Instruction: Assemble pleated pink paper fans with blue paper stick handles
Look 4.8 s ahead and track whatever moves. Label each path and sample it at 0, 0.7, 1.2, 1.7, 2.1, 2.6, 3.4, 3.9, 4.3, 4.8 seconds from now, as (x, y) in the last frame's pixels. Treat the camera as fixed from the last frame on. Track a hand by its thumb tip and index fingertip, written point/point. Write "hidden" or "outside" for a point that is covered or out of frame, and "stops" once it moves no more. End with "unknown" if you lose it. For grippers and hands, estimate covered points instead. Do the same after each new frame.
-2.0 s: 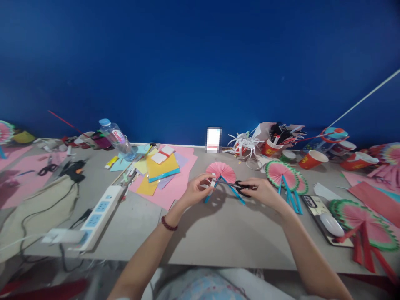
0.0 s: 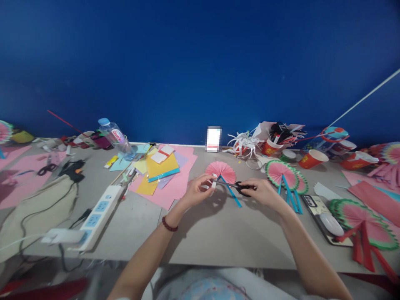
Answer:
black-handled scissors: (239, 187) (239, 188) (244, 188) (257, 188) stops
roll of white double-sided tape: (209, 182) (209, 186) (207, 181) (206, 179) (207, 179) (208, 178) (193, 165) (179, 169) stops
left hand: (216, 189)/(217, 179) (217, 191)/(220, 182) (214, 187)/(215, 177) (212, 184)/(212, 174) (214, 185)/(212, 171) (215, 185)/(210, 168) (195, 173)/(195, 163) (186, 173)/(191, 169) (201, 181)/(205, 180) (206, 177)/(207, 176)
right hand: (242, 189)/(237, 187) (244, 191)/(239, 188) (246, 191)/(243, 186) (259, 190)/(260, 192) (255, 190)/(258, 189) (216, 180)/(216, 178) (222, 165)/(221, 165) (220, 177)/(214, 176) stops

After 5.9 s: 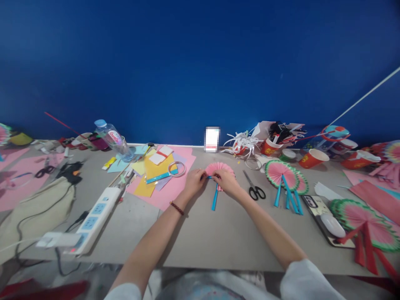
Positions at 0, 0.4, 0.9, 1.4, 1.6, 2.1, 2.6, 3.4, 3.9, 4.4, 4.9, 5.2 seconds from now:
left hand: (206, 175)/(207, 177) (205, 174)/(207, 177) (205, 175)/(206, 178) (204, 175)/(207, 177) (204, 175)/(207, 177) (205, 175)/(206, 177) (205, 175)/(206, 177) (210, 177)/(208, 177) (200, 169)/(194, 165) (211, 174)/(212, 178) (209, 172)/(209, 179) (207, 172)/(207, 179)

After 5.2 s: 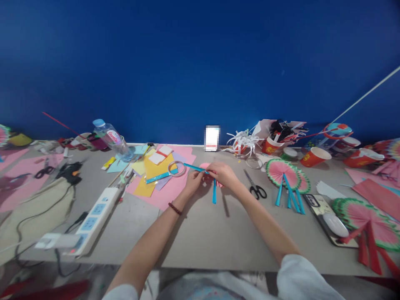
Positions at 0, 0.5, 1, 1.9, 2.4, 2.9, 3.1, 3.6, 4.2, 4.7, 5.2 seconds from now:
right hand: (208, 171)/(206, 173) (207, 172)/(205, 173) (208, 170)/(207, 173) (206, 170)/(203, 172) (209, 169)/(207, 170) (234, 156)/(234, 156) (244, 146)/(242, 146) (249, 137)/(247, 134) (235, 145)/(230, 143) (211, 170)/(209, 171) (211, 173)/(209, 174)

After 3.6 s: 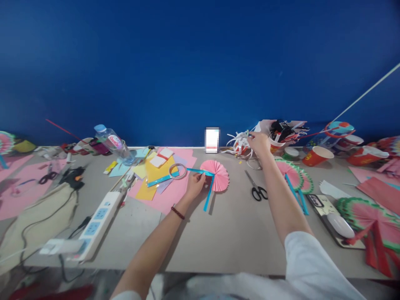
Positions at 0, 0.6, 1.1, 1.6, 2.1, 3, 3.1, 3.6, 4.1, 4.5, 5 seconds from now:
pink pleated paper fan with blue handles: (214, 175) (215, 175) (214, 177) (214, 178) (214, 178) (215, 179) (215, 179) (214, 179) (215, 180) (215, 183) (215, 184)
right hand: (249, 137)/(248, 135) (235, 147)/(230, 145) (212, 172)/(210, 173) (212, 175)/(210, 176) (211, 175)/(211, 176) (214, 174)/(210, 174) (213, 174)/(210, 174) (213, 177)/(209, 176) (211, 176)/(210, 178) stops

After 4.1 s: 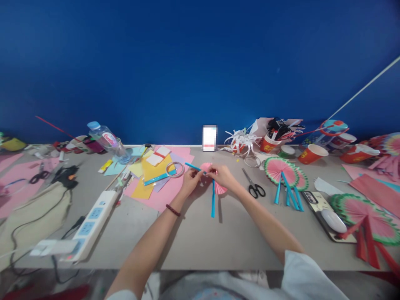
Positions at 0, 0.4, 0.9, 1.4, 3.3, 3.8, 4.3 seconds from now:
pink pleated paper fan with blue handles: (212, 178) (212, 181) (213, 182) (211, 178) (193, 165) stops
left hand: (204, 171)/(202, 175) (202, 169)/(199, 178) (201, 168)/(201, 177) (200, 167)/(202, 175) (196, 170)/(193, 170) (194, 167)/(191, 161) unknown
right hand: (208, 174)/(207, 176) (206, 174)/(207, 177) (205, 173)/(207, 177) (210, 175)/(210, 177) (208, 178)/(206, 177) (211, 167)/(207, 166) (212, 168)/(208, 168)

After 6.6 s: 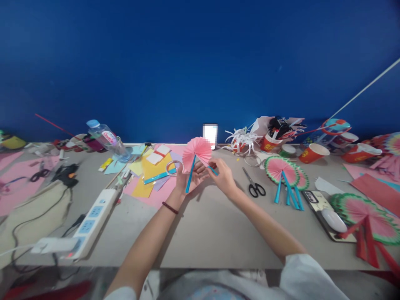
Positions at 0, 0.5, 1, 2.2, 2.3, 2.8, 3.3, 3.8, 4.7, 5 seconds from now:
left hand: (186, 162)/(203, 161) (202, 168)/(200, 167) (204, 168)/(200, 167) (212, 176)/(206, 173) (214, 174)/(208, 170) (213, 167)/(207, 163) (214, 169)/(206, 163) (215, 168)/(207, 167) stops
right hand: (209, 169)/(207, 164) (205, 171)/(208, 165) (205, 170)/(211, 163) (212, 174)/(209, 173) (213, 172)/(209, 171) (214, 163)/(210, 164) (213, 169)/(209, 169) stops

